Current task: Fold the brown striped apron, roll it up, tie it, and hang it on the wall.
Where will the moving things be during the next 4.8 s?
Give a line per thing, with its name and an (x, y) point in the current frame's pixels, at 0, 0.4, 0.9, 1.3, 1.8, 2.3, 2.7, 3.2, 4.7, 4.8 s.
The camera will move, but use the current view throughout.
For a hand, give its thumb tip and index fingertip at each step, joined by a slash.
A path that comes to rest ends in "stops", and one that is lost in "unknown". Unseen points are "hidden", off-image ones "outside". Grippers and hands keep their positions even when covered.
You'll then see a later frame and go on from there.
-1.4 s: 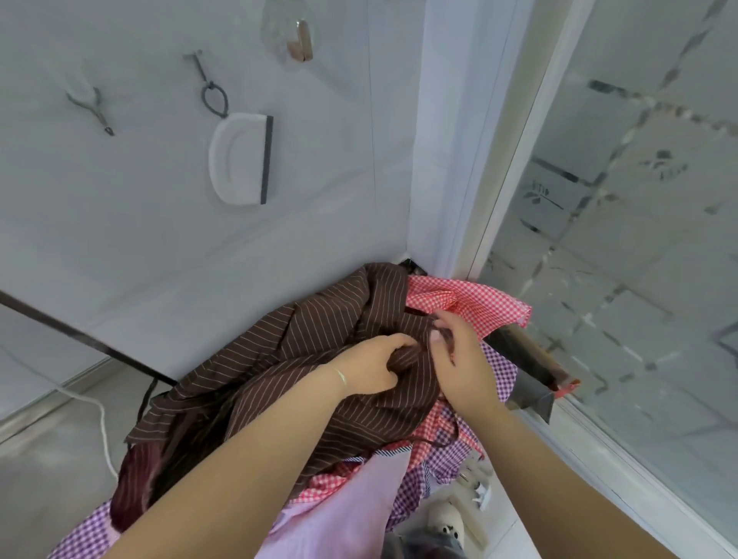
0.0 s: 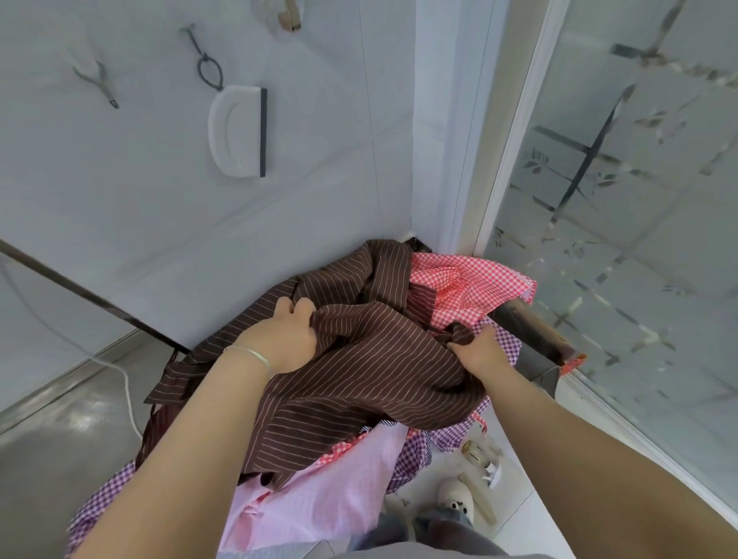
brown striped apron: (357, 375) (347, 373) (359, 357) (364, 363) (355, 367) (360, 359) (346, 321) (337, 270) (315, 253) (374, 255)
left hand: (314, 322)/(309, 315) (282, 318)/(275, 322) (349, 267)/(360, 271) (383, 247)/(380, 248) (371, 227)/(364, 234) (365, 204)/(377, 213) (314, 118)/(335, 131) outside outside outside/(114, 15)
right hand: (447, 343)/(478, 330) (437, 309)/(436, 315) (453, 238)/(452, 246) (388, 239)/(378, 238) (399, 227)/(370, 230) (384, 225)/(381, 205) (394, 244)/(425, 194) (435, 159)/(480, 161) outside/(611, 28) outside

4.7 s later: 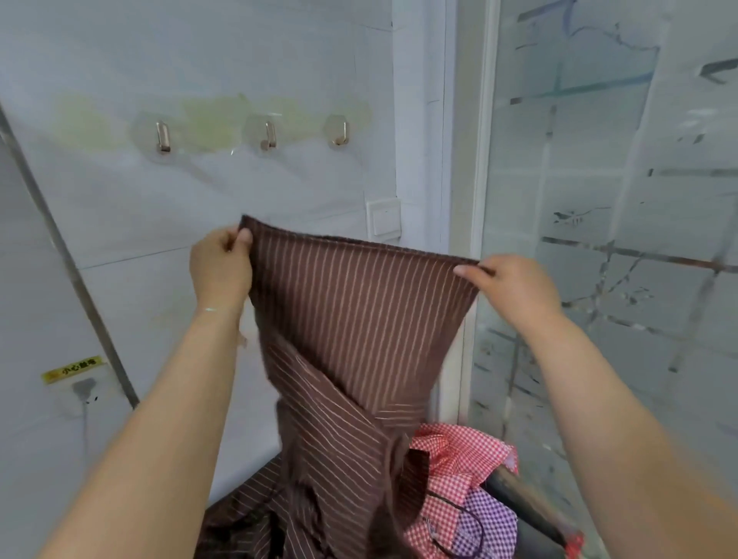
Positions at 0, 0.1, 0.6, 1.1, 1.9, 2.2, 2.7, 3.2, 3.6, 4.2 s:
brown striped apron: (352, 392) (386, 393) (418, 396) (442, 409) (387, 406) (375, 449) outside outside (390, 545) (391, 543)
left hand: (243, 234)/(253, 245) (261, 262)/(268, 278) (390, 263)/(408, 272) (401, 346)/(395, 340) (339, 324)/(348, 332) (379, 369)/(379, 377) (312, 500)/(312, 509) (342, 470)/(343, 483) (323, 480)/(316, 498) (347, 489)/(343, 484)
right hand: (455, 263)/(480, 293) (466, 239)/(489, 268) (419, 265)/(433, 236) (427, 251)/(433, 263) (541, 268)/(536, 284) (515, 308)/(512, 321) (493, 430)/(497, 439) (356, 478)/(348, 449) (351, 475)/(352, 484) (347, 475)/(348, 484)

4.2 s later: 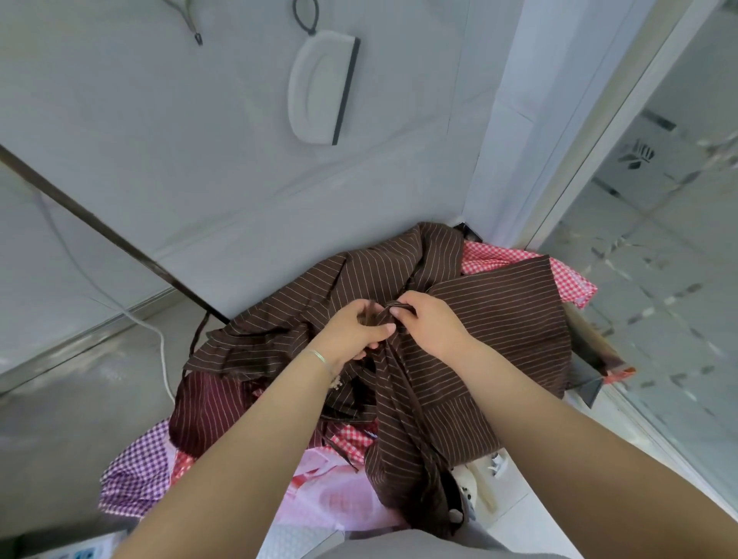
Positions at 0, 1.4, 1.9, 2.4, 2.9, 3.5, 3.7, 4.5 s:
brown striped apron: (438, 380) (439, 384) (431, 374) (401, 369) (393, 364) (382, 380) (387, 381) (385, 390)
left hand: (393, 324)/(388, 316) (376, 335)/(354, 319) (332, 388)/(338, 384) (238, 424)/(242, 416) (230, 413)/(217, 414) (251, 455)/(265, 432) (283, 444)/(287, 440) (241, 449)/(235, 449)
right hand: (393, 306)/(393, 313) (383, 301)/(383, 308) (419, 270)/(416, 276) (399, 278)/(416, 253) (290, 385)/(298, 376) (286, 413)/(273, 417) (286, 407)/(290, 397) (357, 381)/(341, 366)

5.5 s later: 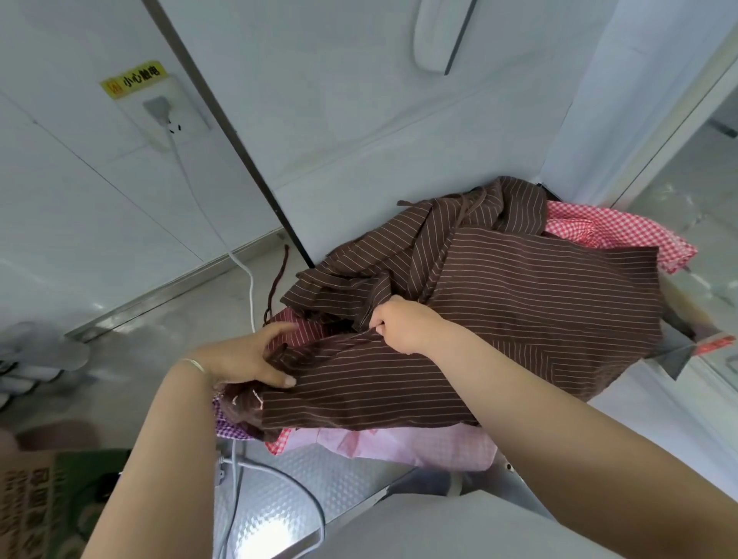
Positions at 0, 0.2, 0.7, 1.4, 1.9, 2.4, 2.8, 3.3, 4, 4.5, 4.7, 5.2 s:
brown striped apron: (467, 323) (466, 325) (478, 326) (479, 327) (473, 329) (472, 325) (490, 337) (504, 352) (475, 317) (473, 309) (469, 308) (477, 311)
left hand: (298, 384)/(303, 345) (291, 351)/(271, 363) (360, 315)/(360, 311) (346, 328)/(338, 336) (351, 325)/(344, 340) (443, 405)/(483, 379) (454, 397)/(479, 368) (410, 396)/(411, 398) (390, 269)/(379, 281) (381, 255)/(370, 267) (379, 254)/(366, 263) (513, 287)/(493, 259)
right hand: (391, 324)/(375, 328) (390, 331)/(374, 322) (427, 299)/(414, 288) (424, 290)/(419, 285) (437, 295)/(420, 275) (565, 366)/(568, 369) (574, 403)/(543, 400) (653, 404)/(657, 402) (633, 296)/(627, 286) (619, 274)/(611, 271) (611, 277)/(607, 275) (558, 276)/(556, 266)

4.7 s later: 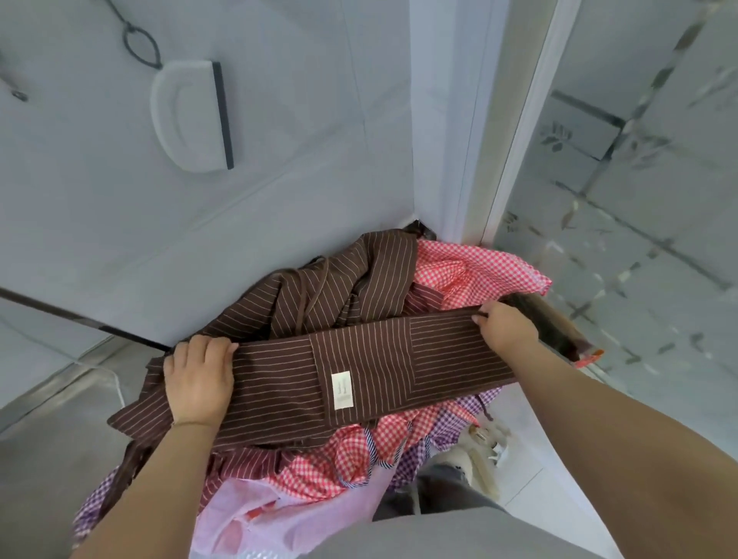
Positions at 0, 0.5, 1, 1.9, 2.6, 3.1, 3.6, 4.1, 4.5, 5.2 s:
brown striped apron: (334, 375) (346, 374) (346, 391) (355, 380) (354, 384) (354, 384) (350, 389) (332, 404) (393, 369) (402, 354)
left hand: (224, 341)/(217, 350) (375, 345)/(359, 316) (332, 385)/(329, 369) (324, 443)/(336, 422) (341, 512)/(339, 507) (281, 425)/(266, 403) (219, 511)/(215, 497) (213, 512)/(220, 519) (337, 385)/(343, 363) (314, 372)/(304, 364)
right hand: (476, 314)/(477, 310) (424, 323)/(427, 309) (451, 345)/(450, 330) (489, 358)/(487, 347) (322, 387)/(320, 414) (329, 422)/(335, 419) (313, 401)/(310, 389) (273, 419)/(275, 415) (390, 360)/(365, 389) (382, 353)/(383, 358)

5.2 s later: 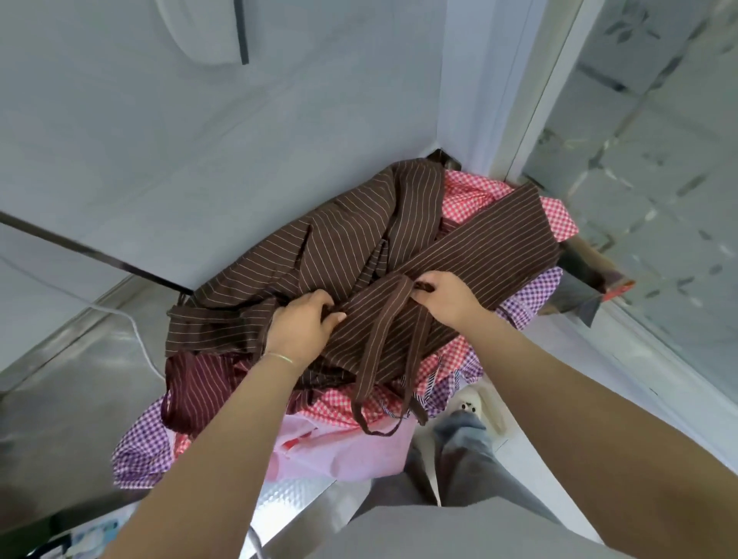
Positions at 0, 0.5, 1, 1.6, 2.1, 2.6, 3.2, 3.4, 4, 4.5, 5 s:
brown striped apron: (432, 288) (424, 287) (431, 286) (432, 293) (429, 300) (426, 299) (421, 301) (421, 299) (426, 300) stops
left hand: (341, 309)/(329, 302) (340, 329)/(314, 312) (347, 299)/(338, 297) (326, 314)/(321, 313) (326, 306)/(320, 312) (324, 329)/(324, 343) (397, 345)/(383, 306) (408, 343)/(389, 297) (400, 328)/(381, 293) (470, 317)/(473, 275) (481, 300)/(479, 274)
right hand: (411, 288)/(410, 294) (426, 283)/(438, 272) (356, 394)/(367, 381) (364, 373)/(374, 365) (370, 387)/(365, 397) (422, 325)/(436, 306) (446, 301)/(445, 304) (416, 300)/(438, 296) (511, 251)/(503, 246) (520, 231)/(528, 228) (524, 222)/(520, 221)

